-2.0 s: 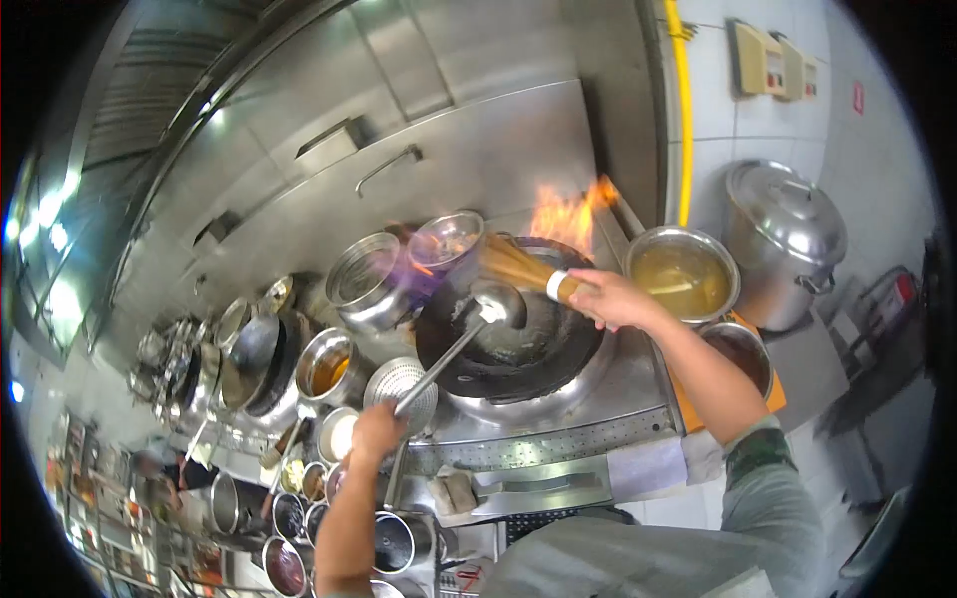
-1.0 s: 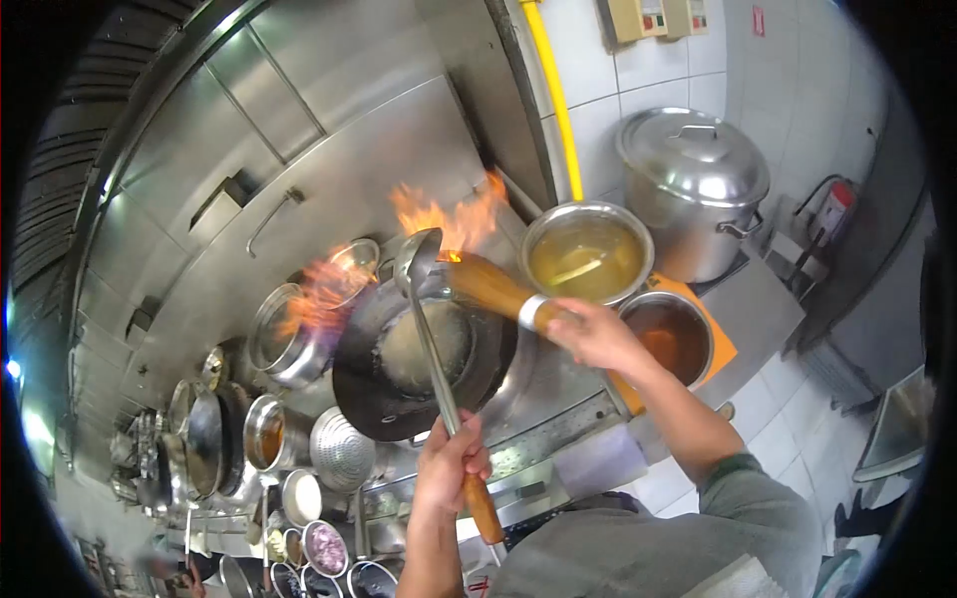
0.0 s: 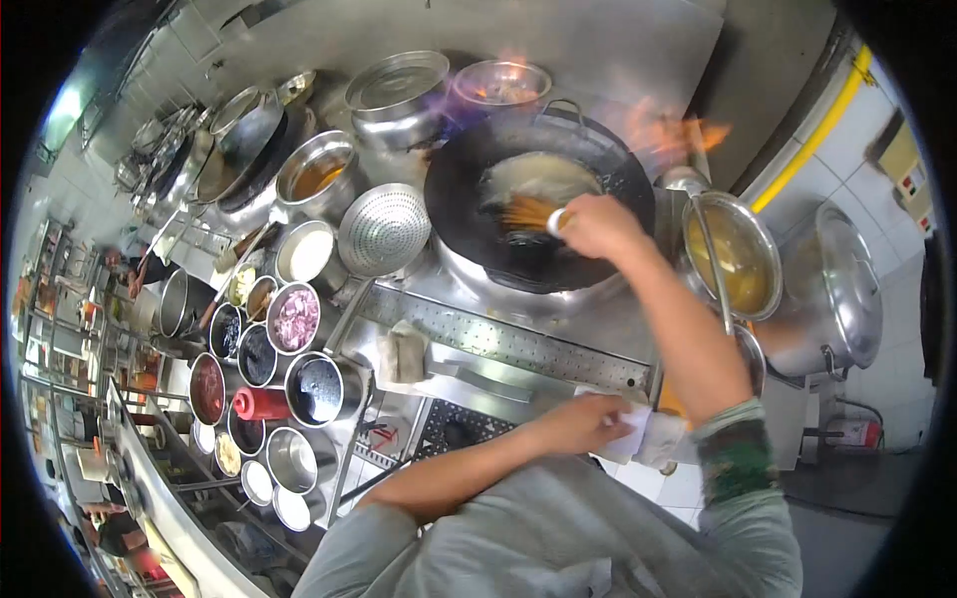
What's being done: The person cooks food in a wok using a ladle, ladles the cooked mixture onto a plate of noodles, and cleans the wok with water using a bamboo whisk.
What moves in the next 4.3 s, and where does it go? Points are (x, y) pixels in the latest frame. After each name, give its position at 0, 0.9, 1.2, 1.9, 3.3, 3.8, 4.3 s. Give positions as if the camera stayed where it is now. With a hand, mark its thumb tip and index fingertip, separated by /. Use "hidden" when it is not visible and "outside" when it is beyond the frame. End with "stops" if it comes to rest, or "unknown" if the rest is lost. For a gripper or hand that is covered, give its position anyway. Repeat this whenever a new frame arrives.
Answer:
bamboo whisk: (544, 218) (406, 316) (399, 317) (382, 298) (627, 363) (645, 379) (423, 305)
small beige cloth: (404, 353) (404, 353) (404, 353) (404, 353) (443, 340) (591, 383) (457, 396)
left hand: (626, 426)/(629, 403) (342, 326)/(337, 316) (346, 321)/(342, 310) (296, 261)/(303, 262) (443, 353)/(445, 329) (580, 400)/(596, 373) (452, 401)/(447, 392)
right hand: (563, 233)/(570, 225) (433, 328)/(436, 305) (415, 322)/(427, 306) (387, 281)/(400, 274) (653, 365)/(654, 361) (676, 385)/(682, 380) (466, 327)/(467, 319)

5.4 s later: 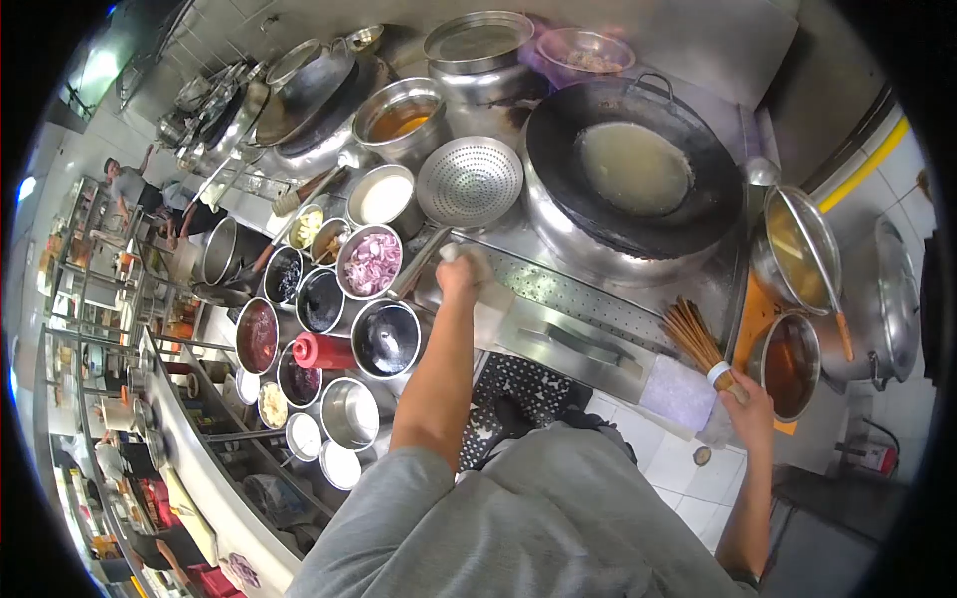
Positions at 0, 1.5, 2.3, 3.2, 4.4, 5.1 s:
bamboo whisk: (706, 353) (792, 250) (639, 167) (629, 182) (641, 122) (696, 145)
small beige cloth: (465, 262) (490, 314) (492, 323) stops
left hand: (472, 261)/(466, 258) (498, 324)/(472, 289) (666, 261)/(652, 251) (662, 276)/(655, 245) (652, 259)/(643, 256) (655, 257)/(647, 250)
right hand: (725, 397)/(736, 371) (818, 321)/(825, 283) (668, 161)/(663, 145) (667, 193)/(664, 180) (676, 153)/(671, 139) (724, 174)/(723, 172)

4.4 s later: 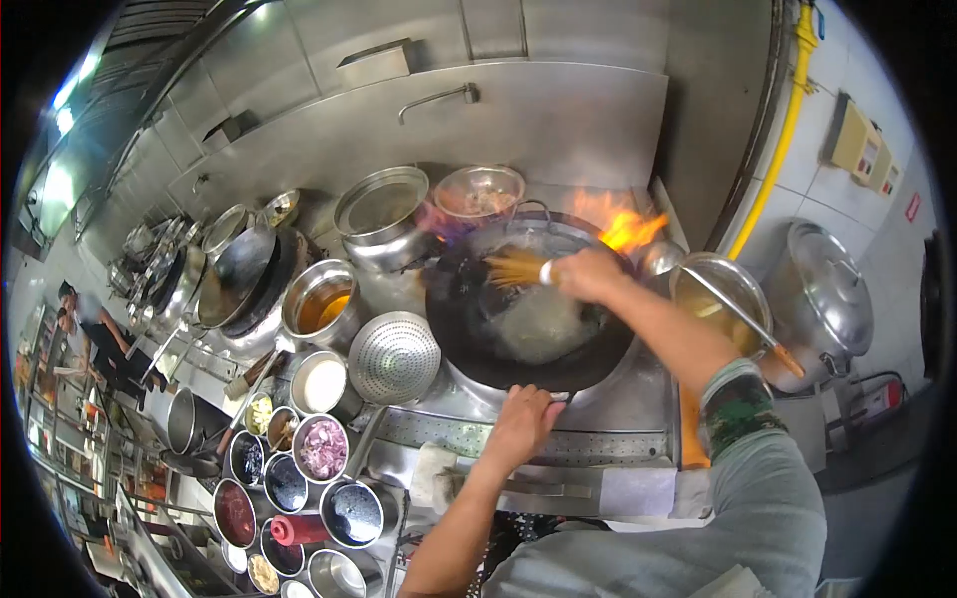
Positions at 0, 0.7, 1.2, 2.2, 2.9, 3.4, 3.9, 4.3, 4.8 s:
bamboo whisk: (531, 271) (584, 275) (563, 284) (612, 284) (698, 356) (646, 420) (634, 432) (634, 430) (640, 427)
black two-handled wok: (529, 303) (535, 307) (533, 299) (538, 304) (530, 319) (414, 257) (374, 190) (381, 138) (403, 168)
small beige cloth: (444, 484) (444, 484) (442, 477) (523, 408) (506, 431) (408, 350) (366, 234) (389, 168) (376, 198)
left hand: (560, 406)/(551, 405) (562, 405)/(554, 399) (456, 490)/(423, 469) (510, 377)/(528, 385) (507, 421)/(514, 410) (400, 330)/(409, 325) (369, 219)/(362, 221) (397, 169)/(376, 176) (378, 171)/(384, 176)
right hand: (568, 289)/(562, 275) (617, 293)/(617, 289) (590, 282)/(586, 275) (639, 304)/(639, 302) (739, 417)/(740, 386) (659, 465)/(670, 451) (638, 476)/(659, 459) (637, 478)/(658, 461) (629, 482)/(646, 470)

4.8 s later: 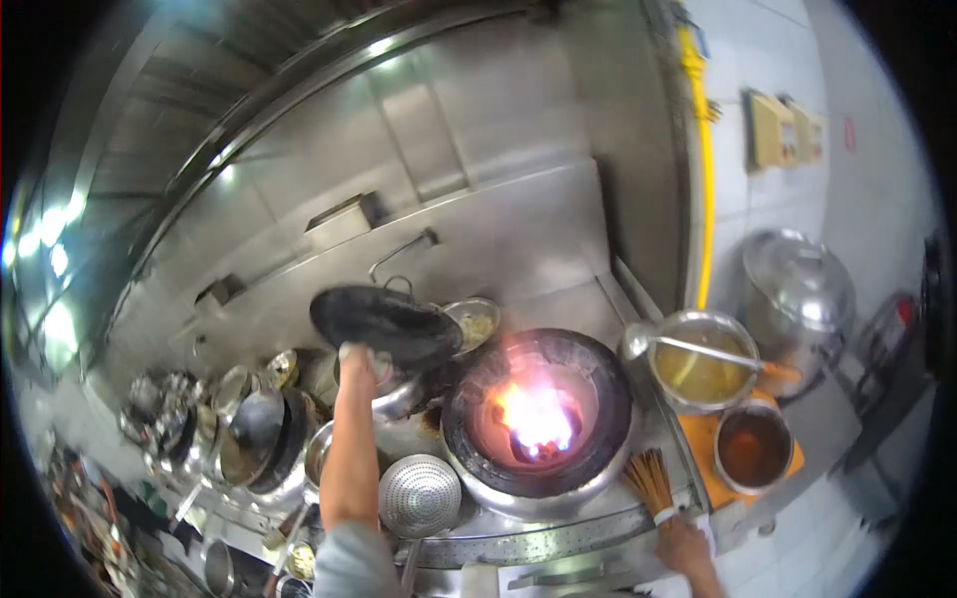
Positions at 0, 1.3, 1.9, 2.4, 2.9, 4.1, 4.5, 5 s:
long steel ladle with wooden handle: (707, 351) (424, 364) (371, 371) (480, 388) (635, 399) (684, 395) (684, 395) hidden
bamboo whisk: (656, 493) (654, 496) (654, 496) (654, 496) (654, 496) (669, 476) (540, 448) (539, 420)
black two-handled wok: (386, 324) (535, 423) stops
small beige cloth: (368, 362) (503, 574) (483, 591) hidden hidden (480, 586) stops
left hand: (364, 339)/(371, 341) (492, 561)/(506, 552) (486, 586)/(477, 580) unknown
right hand: (661, 542)/(675, 527) (449, 405)/(443, 389) (379, 369)/(384, 368) unknown

